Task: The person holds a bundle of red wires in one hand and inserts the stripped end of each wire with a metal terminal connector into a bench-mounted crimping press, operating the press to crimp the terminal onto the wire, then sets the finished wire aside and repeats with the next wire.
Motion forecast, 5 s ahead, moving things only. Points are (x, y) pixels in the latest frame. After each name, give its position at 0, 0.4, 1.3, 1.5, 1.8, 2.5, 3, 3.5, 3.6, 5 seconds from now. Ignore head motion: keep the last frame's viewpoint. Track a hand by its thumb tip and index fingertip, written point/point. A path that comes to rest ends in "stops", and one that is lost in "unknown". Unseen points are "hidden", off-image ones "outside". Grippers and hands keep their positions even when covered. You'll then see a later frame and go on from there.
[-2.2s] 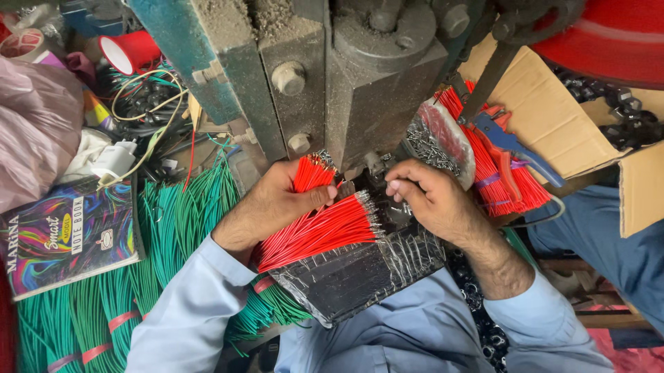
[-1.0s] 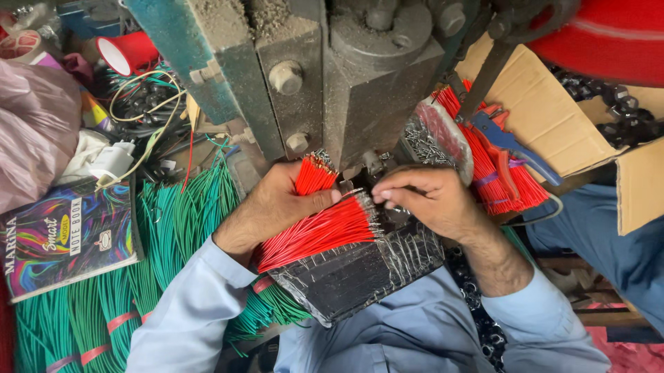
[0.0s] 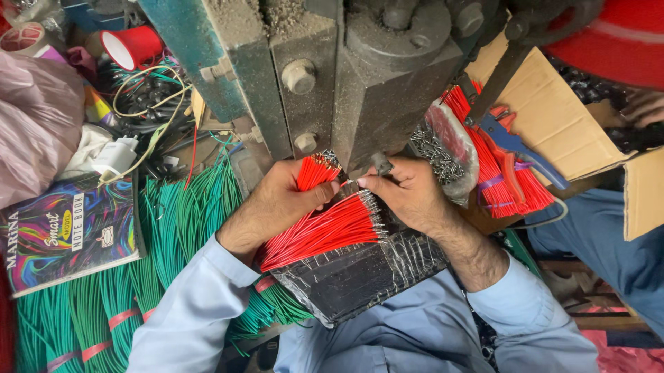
right hand: (365, 182)/(369, 182) (362, 182)/(360, 178) (403, 181)/(397, 176) (373, 182)/(374, 179) (365, 179)/(367, 178) (362, 185)/(358, 179) (411, 213)/(411, 205) (377, 182)/(369, 172) (373, 182)/(369, 175) (382, 197)/(375, 189)

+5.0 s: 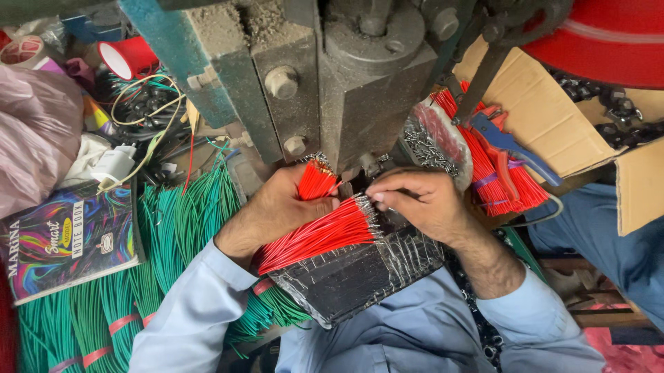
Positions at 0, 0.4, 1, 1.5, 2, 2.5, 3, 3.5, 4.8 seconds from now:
bundle of red wires: (315, 182) (313, 178) (311, 177) (307, 176) (317, 185) (311, 179) (315, 185) (332, 210) (315, 177)
left hand: (337, 202)/(336, 193) (334, 197)/(332, 191) (328, 193)/(330, 194) (327, 190)/(328, 190) (334, 206)/(334, 196) (329, 200)/(333, 189) (330, 203)/(335, 192) (342, 233)/(339, 217) (331, 193)/(333, 190)
right hand: (378, 198)/(371, 191) (395, 194)/(387, 185) (359, 183)/(363, 185) (358, 186)/(357, 180) (432, 170)/(413, 149) (437, 151)/(431, 144) (400, 218)/(395, 211) (414, 202)/(418, 197) (362, 182)/(365, 184)

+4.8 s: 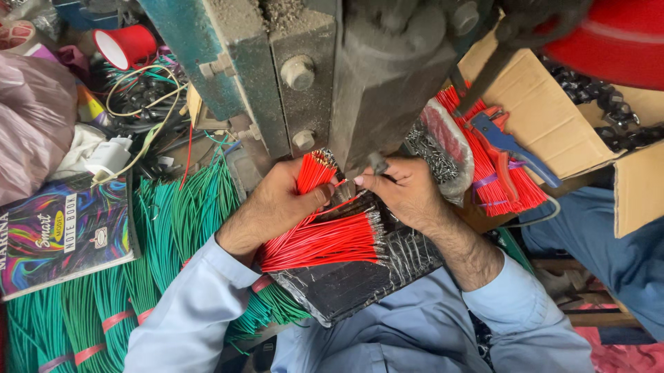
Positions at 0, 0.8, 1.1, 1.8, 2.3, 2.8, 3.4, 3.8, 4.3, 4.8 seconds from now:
left hand: (331, 190)/(333, 187) (334, 196)/(340, 188) (335, 200)/(339, 192) (335, 190)/(333, 191) (331, 190)/(331, 189) (336, 196)/(337, 188) (333, 189)/(333, 190) (330, 189)/(330, 193) (338, 203)/(338, 191) (333, 191)/(333, 189)
right hand: (361, 180)/(365, 182) (405, 205)/(403, 198) (411, 196)/(404, 185) (361, 182)/(366, 183) (359, 185)/(355, 180) (393, 205)/(391, 197) (366, 182)/(364, 176) (361, 182)/(363, 181) (387, 198)/(380, 189) (398, 184)/(389, 178)

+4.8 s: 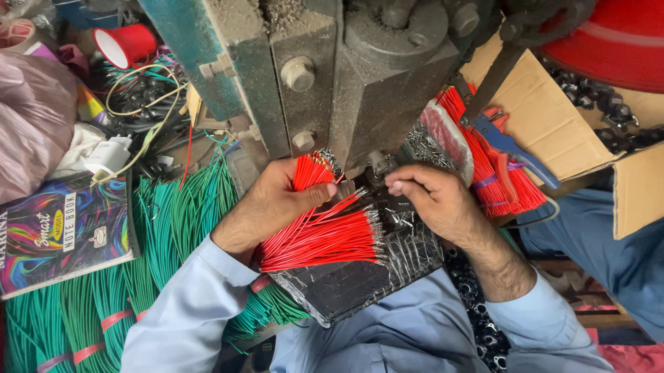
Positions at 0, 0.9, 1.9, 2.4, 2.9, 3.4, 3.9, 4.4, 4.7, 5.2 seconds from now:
left hand: (332, 191)/(333, 189) (327, 190)/(329, 189) (336, 204)/(339, 193) (331, 189)/(333, 190) (331, 190)/(330, 192) (338, 205)/(336, 191) (333, 193)/(335, 189) (330, 190)/(330, 191) (329, 189)/(329, 190) (335, 198)/(337, 192)
right hand: (397, 185)/(389, 179) (362, 184)/(364, 186) (393, 179)/(389, 172) (363, 180)/(361, 176) (365, 180)/(363, 177) (393, 213)/(390, 203) (395, 178)/(390, 174) (362, 182)/(368, 183) (364, 181)/(362, 177) (401, 211)/(399, 203)

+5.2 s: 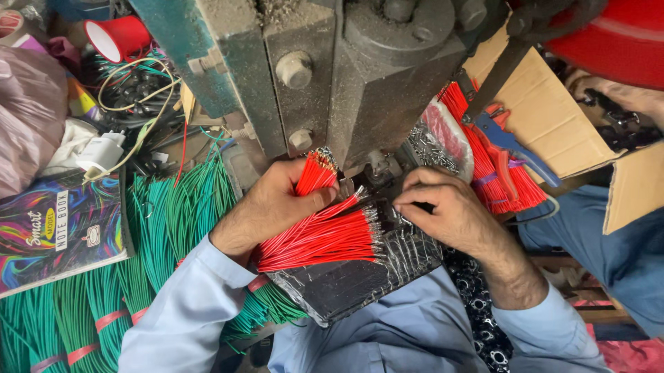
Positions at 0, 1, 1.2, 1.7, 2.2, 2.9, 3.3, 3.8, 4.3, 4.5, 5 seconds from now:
right hand: (400, 209)/(398, 201) (373, 226)/(373, 218) (380, 214)/(376, 207) (368, 179)/(365, 176) (360, 179)/(364, 182) (362, 177)/(359, 175) (384, 199)/(376, 191) (386, 185)/(381, 178) (360, 179)/(364, 182) (362, 176)/(357, 171) (410, 213)/(404, 201)

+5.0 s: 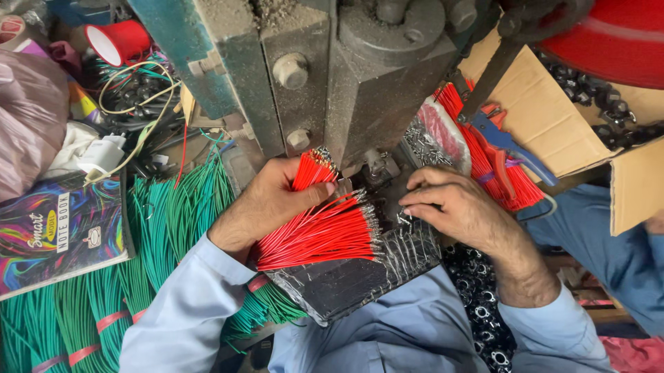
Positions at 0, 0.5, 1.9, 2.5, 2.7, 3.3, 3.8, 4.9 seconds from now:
right hand: (408, 213)/(403, 201) (385, 178)/(381, 177) (393, 208)/(398, 203) (360, 180)/(365, 182) (361, 179)/(359, 176) (405, 213)/(404, 205) (366, 179)/(365, 179) (382, 198)/(374, 193)

